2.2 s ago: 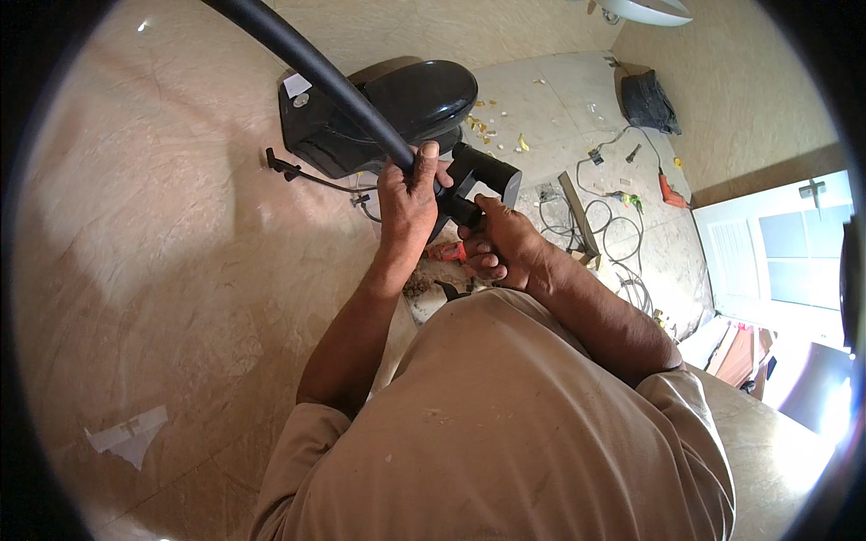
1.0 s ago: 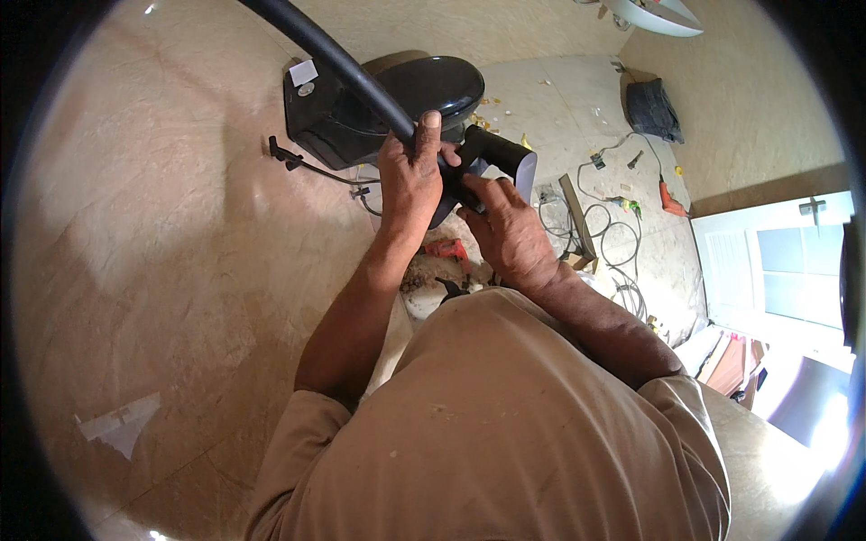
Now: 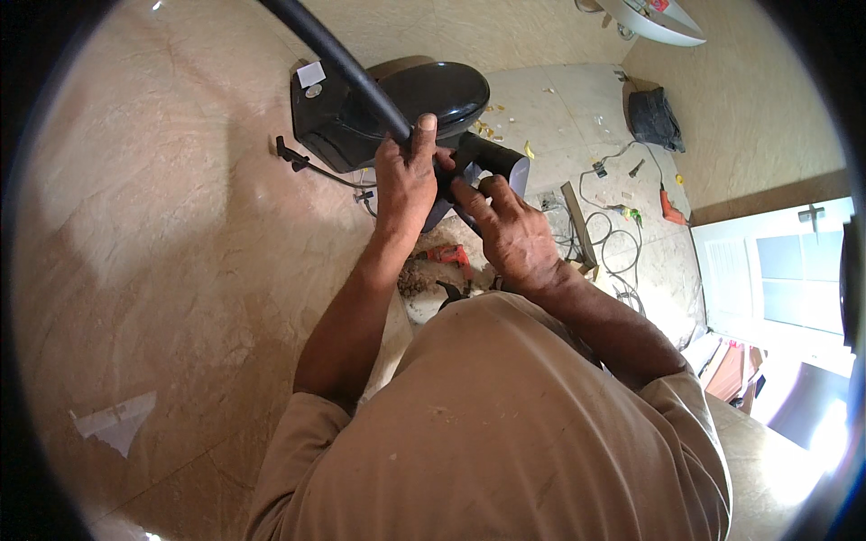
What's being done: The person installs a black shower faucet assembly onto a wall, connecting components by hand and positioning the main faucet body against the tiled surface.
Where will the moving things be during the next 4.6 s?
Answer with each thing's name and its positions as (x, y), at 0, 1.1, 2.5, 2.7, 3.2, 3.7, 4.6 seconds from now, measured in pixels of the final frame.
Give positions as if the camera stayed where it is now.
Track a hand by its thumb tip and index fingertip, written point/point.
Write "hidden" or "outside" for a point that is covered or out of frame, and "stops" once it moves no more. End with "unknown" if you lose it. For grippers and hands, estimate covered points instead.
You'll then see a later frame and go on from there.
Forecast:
black shower faucet assembly with riser pipe: (448, 185) (460, 195) (475, 200) (473, 197) (479, 194) (471, 202) (451, 203)
left hand: (434, 116)/(444, 154) (447, 124)/(452, 160) (471, 139)/(470, 170) (468, 136)/(474, 170) (465, 126)/(463, 155) (469, 131)/(464, 157) (448, 130)/(445, 160)
right hand: (472, 237)/(466, 189) (479, 227)/(476, 194) (489, 208)/(492, 222) (490, 206)/(478, 233) (497, 259)/(517, 257) (534, 219)/(518, 242) (525, 242)/(508, 246)

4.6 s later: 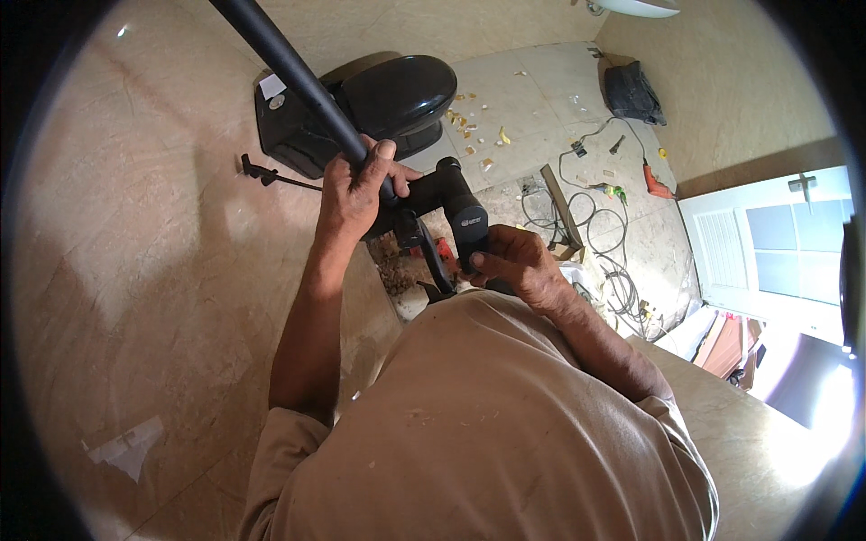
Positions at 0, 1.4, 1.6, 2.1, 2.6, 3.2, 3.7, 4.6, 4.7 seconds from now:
black shower faucet assembly with riser pipe: (401, 212) (404, 218) (409, 218) (408, 217) (403, 214) (404, 223) (409, 226) stops
left hand: (387, 140)/(390, 169) (398, 147)/(400, 176) (404, 149)/(403, 176) (400, 146)/(404, 178) (384, 152)/(387, 179) (396, 147)/(399, 173) (402, 151)/(407, 178) (410, 151)/(413, 190) (411, 152)/(413, 191)
right hand: (480, 245)/(467, 247) (499, 241)/(504, 240) (491, 240)/(510, 242) (491, 246)/(504, 242) (497, 275)/(489, 249) (481, 267)/(475, 263) (482, 272)/(478, 276) (472, 260)/(463, 258) (473, 262)/(465, 260)

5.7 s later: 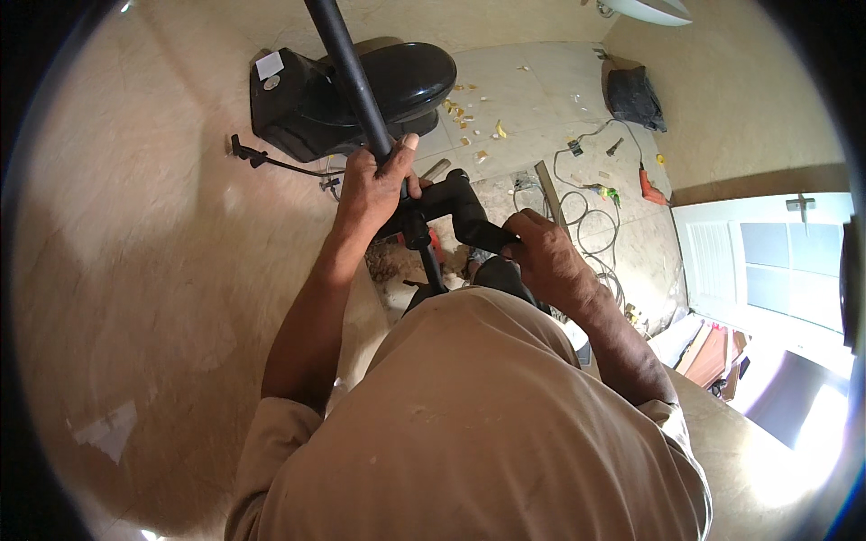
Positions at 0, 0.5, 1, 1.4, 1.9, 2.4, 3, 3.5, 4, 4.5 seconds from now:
black shower faucet assembly with riser pipe: (411, 212) (403, 212) (388, 213) (380, 213) (352, 214) (349, 230) (365, 254) (365, 260) (376, 265) (386, 279)
left hand: (422, 138)/(414, 161) (405, 138)/(407, 162) (383, 141)/(382, 162) (373, 142)/(371, 170) (342, 153)/(349, 179) (340, 166)/(339, 188) (348, 184)/(346, 222) (358, 182)/(353, 220) (364, 197)/(361, 225) (371, 215)/(367, 255)
right hand: (510, 243)/(508, 234) (485, 257)/(483, 251) (463, 260)/(464, 258) (452, 264)/(454, 257) (452, 201)/(437, 195) (422, 185)/(393, 205) (427, 227)/(398, 233) (417, 226)/(385, 239) (418, 251)/(406, 244) (422, 267)/(419, 240)

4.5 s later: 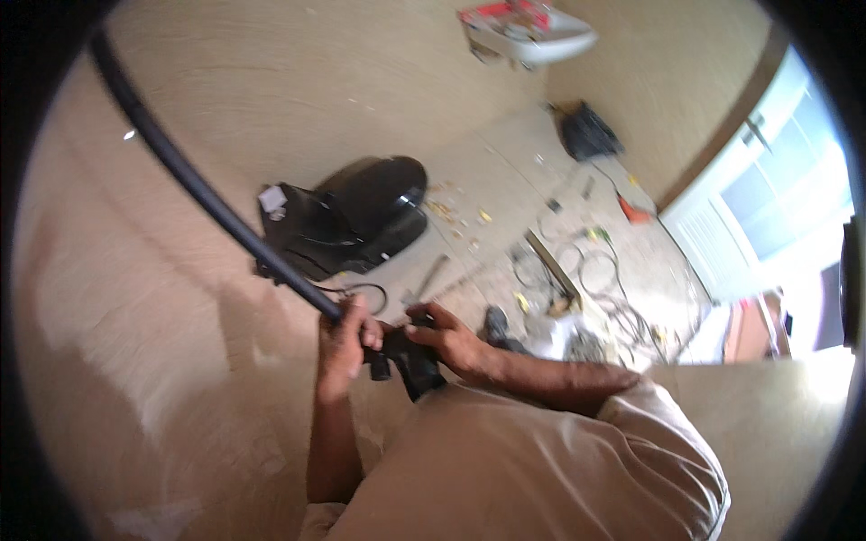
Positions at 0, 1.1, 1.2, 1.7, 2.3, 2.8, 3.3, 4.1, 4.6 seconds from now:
black shower faucet assembly with riser pipe: (384, 346) (361, 317) (355, 311) (351, 296) (362, 324) (360, 346) (367, 428) outside (361, 540)
left hand: (359, 296)/(363, 327) (345, 254)/(344, 274) (338, 242)/(336, 266) (322, 232)/(327, 251) (336, 257)/(342, 277) (327, 312)/(336, 321) (330, 421)/(342, 430) outside outside
right hand: (411, 332)/(410, 315) (403, 266)/(390, 285) (402, 254)/(384, 281) (407, 250)/(389, 265) (408, 277)/(395, 290) (384, 299)/(373, 303) (366, 383)/(353, 389) (348, 506)/(337, 505) (345, 504)/(338, 503)

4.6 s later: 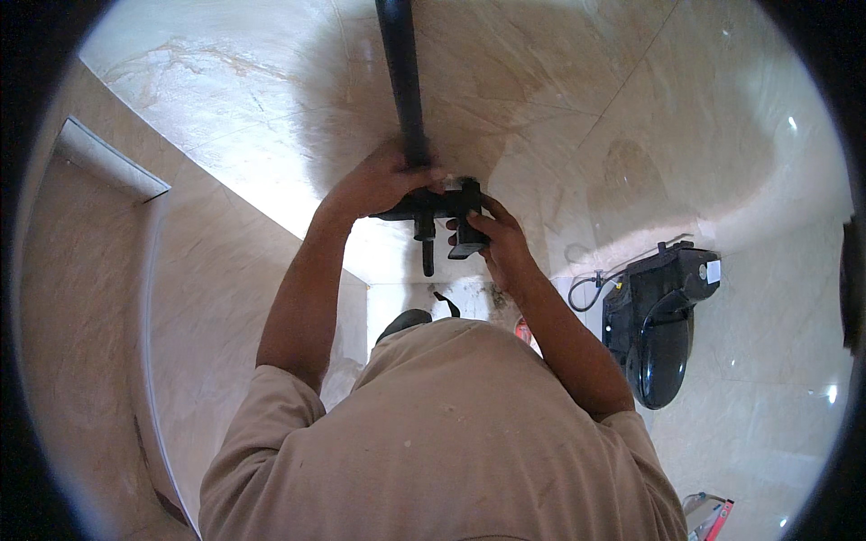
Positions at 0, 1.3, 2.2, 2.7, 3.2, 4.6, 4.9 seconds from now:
black shower faucet assembly with riser pipe: (424, 202) (424, 204) (421, 204) (420, 203) (450, 224) (672, 466) (662, 495)
long narrow brown strip: hidden hidden hidden hidden hidden (552, 500) (563, 518)
left hand: (440, 170)/(434, 171) (436, 174)/(431, 176) (425, 170)/(420, 173) (426, 175)/(421, 174) (447, 200)/(443, 193) (684, 459)/(686, 460) (664, 502)/(664, 499)
right hand: (474, 213)/(468, 197) (469, 216)/(466, 200) (448, 255)/(479, 193) (450, 256)/(483, 193) (481, 292)/(532, 243) (523, 502)/(519, 502) (545, 514)/(538, 513)

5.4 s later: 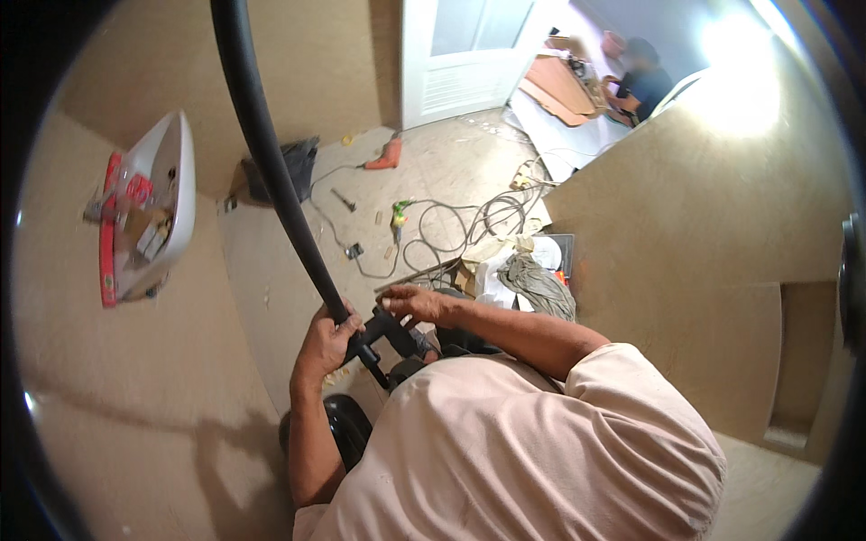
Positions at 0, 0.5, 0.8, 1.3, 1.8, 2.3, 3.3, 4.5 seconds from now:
black shower faucet assembly with riser pipe: (359, 341) (413, 285) (448, 222) (532, 141) (561, 91) (574, 45) (586, 31) (586, 31)
left hand: (357, 313)/(353, 316) (437, 243)/(432, 241) (481, 189)/(476, 187) (555, 124)/(546, 123) (579, 91)/(573, 92) (590, 49)/(588, 53) (604, 23)/(612, 32) (603, 20)/(611, 32)
right hand: (381, 302)/(378, 298) (440, 281)/(435, 280) (473, 232)/(470, 233) (560, 144)/(555, 148) (581, 83)/(582, 91) (593, 45)/(592, 52) (584, 53)/(601, 61) (585, 41)/(579, 42)

